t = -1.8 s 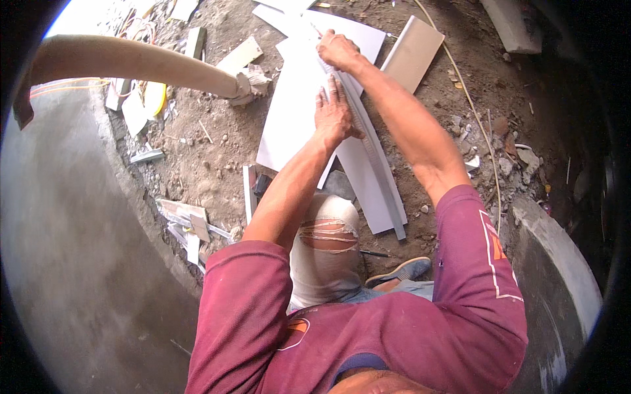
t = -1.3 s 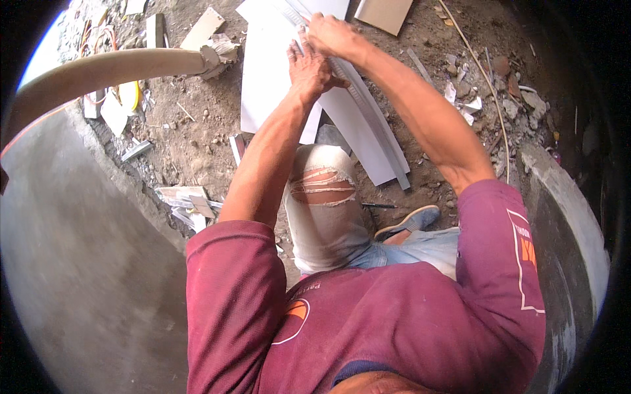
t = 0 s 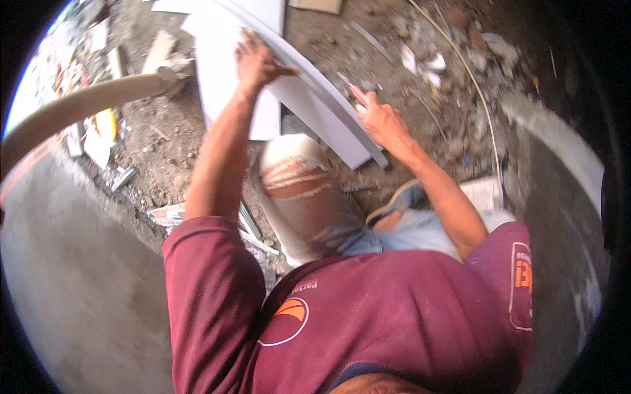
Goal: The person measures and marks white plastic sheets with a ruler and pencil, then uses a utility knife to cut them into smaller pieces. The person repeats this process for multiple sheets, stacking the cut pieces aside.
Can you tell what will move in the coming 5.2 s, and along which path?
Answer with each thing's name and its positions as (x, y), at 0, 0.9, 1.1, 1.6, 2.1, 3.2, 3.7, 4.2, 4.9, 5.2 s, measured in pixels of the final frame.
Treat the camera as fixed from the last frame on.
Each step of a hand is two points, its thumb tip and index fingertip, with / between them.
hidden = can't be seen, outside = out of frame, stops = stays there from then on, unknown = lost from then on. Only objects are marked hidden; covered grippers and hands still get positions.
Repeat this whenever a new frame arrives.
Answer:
long white panel: (291, 89) (293, 92) (295, 95) (293, 93) (299, 97) (298, 90) (299, 94) (305, 88) (268, 70) (242, 47)
red utility knife: (359, 96) (257, 34) (347, 110) (378, 135) (299, 61) (254, 25) (358, 127) (405, 119) (407, 147) (407, 147)
long metal straightedge: (308, 76) (298, 76) (305, 80) (310, 85) (296, 71) (298, 74) (306, 85) (300, 93) (250, 199) (250, 199)
left hand: (295, 75)/(250, 31) (294, 70)/(250, 31) (298, 73)/(248, 33) (294, 72)/(248, 31) (297, 72)/(250, 28) (300, 74)/(254, 29) (299, 73)/(247, 30) (289, 40)/(249, 30) (237, 75)/(223, 73) (219, 108)/(245, 67)
right hand: (360, 112)/(370, 100) (266, 47)/(273, 32) (353, 127)/(362, 115) (379, 149)/(389, 143) (302, 73)/(314, 59) (265, 33)/(278, 21) (362, 136)/(369, 126) (405, 112)/(418, 101) (298, 68)/(312, 67) (296, 29)/(292, 24)

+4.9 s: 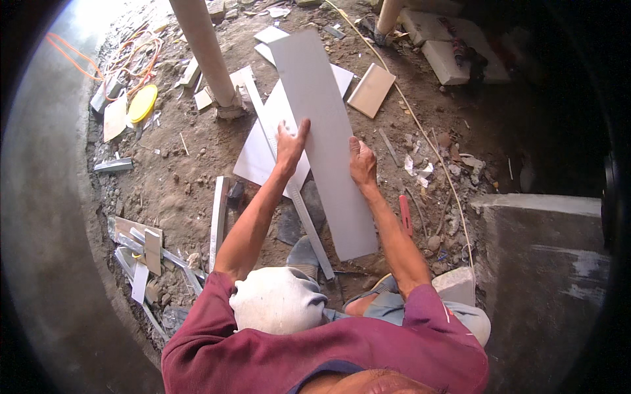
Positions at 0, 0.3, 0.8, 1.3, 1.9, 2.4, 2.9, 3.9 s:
long white panel: (323, 133) (359, 84) (366, 82) (400, 77) (357, 93) (362, 103) (344, 113) (377, 38)
red utility knife: (405, 214) (405, 214) (405, 214) (405, 214) (405, 214) (405, 214) (405, 214) (491, 117)
left hand: (306, 121)/(284, 123) (342, 98)/(343, 102) (341, 101)/(345, 112) (361, 101)/(360, 117) (316, 21)/(327, 35) (328, 20)/(330, 48) (294, 14)/(310, 34) outside
right hand: (349, 136)/(350, 147) (395, 86)/(376, 94) (422, 84)/(384, 97) (503, 11)/outside (405, 118)/(371, 138) (409, 124)/(384, 145) (386, 157)/(360, 173) (463, 121)/(446, 102)

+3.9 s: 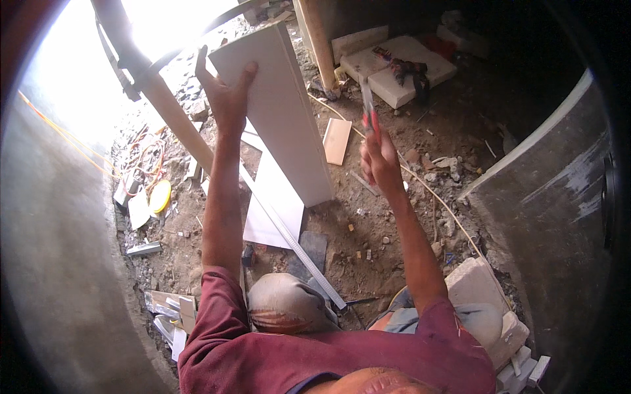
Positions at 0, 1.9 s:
red utility knife: (372, 120) (328, 193)
right hand: (372, 134)/(360, 127) (330, 206)/(334, 190)

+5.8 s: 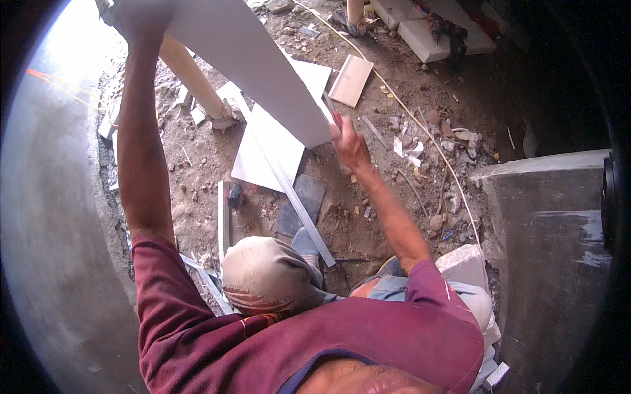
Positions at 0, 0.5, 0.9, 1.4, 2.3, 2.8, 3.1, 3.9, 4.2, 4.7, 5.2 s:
long white panel: hidden hidden (248, 55) (266, 52) (272, 48) (260, 49) (290, 39) hidden hidden hidden hidden
red utility knife: (337, 120) (326, 101) (342, 115) (326, 93) outside (322, 80) (339, 129) (359, 197) stops
right hand: (329, 125)/(338, 123) (315, 109)/(330, 107) (336, 119)/(345, 117) (317, 98)/(334, 95) outside (312, 92)/(334, 86) (349, 166)/(369, 147) (575, 167)/(586, 174) unknown

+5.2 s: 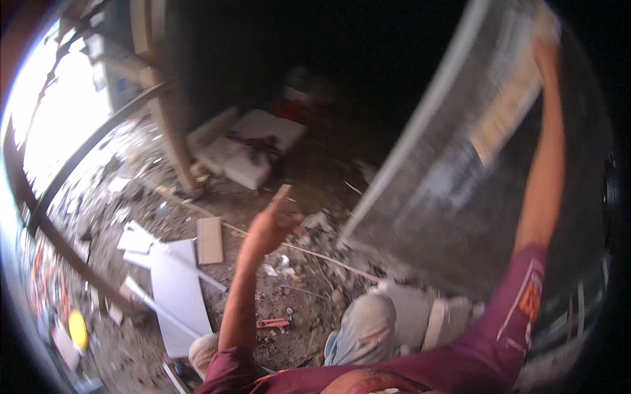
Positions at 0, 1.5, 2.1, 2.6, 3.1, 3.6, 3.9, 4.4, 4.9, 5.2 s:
long white panel: (518, 87) hidden (371, 147) (211, 268) (235, 316) (220, 313) (218, 304) (237, 278) (233, 277) (248, 271)
long metal straightedge: (166, 311) (166, 311) (166, 311) (166, 311) (166, 311) (166, 311) (166, 311) (185, 340) (165, 333) (165, 334)
left hand: (301, 220)/(287, 184) (331, 240)/(323, 209) (303, 191)/(289, 146) (206, 272)/(194, 256) (190, 291)/(182, 294) (184, 297)/(183, 298) (188, 305)/(185, 305) (194, 335)/(172, 330) (164, 345)/(150, 332) (165, 339)/(153, 327)

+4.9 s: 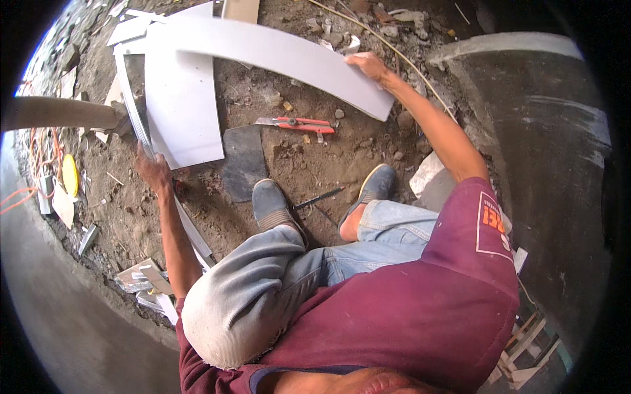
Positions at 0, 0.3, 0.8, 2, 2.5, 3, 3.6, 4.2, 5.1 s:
long white panel: (271, 49) (297, 43) (266, 48) (161, 129) (181, 59) (199, 33) (192, 63) (273, 87) (263, 99)
long metal straightedge: (146, 145) (146, 147) (141, 135) (141, 135) (141, 135) (141, 135) (141, 135) (141, 135) (164, 126)
left hand: (156, 155)/(139, 141) (156, 147)/(140, 134) (235, 75)/(231, 73) (147, 218)/(150, 219) (140, 59)/(147, 60) (149, 52)/(159, 39) (171, 65)/(177, 66) (238, 103)/(237, 104) (167, 133)/(157, 121)
right hand: (345, 57)/(348, 68) (328, 66)/(327, 68) (285, 108)/(300, 101) (185, 44)/(198, 15) (326, 68)/(326, 49) (298, 83)/(335, 17) (346, 83)/(355, 72) (290, 83)/(292, 82) (286, 132)/(291, 117)

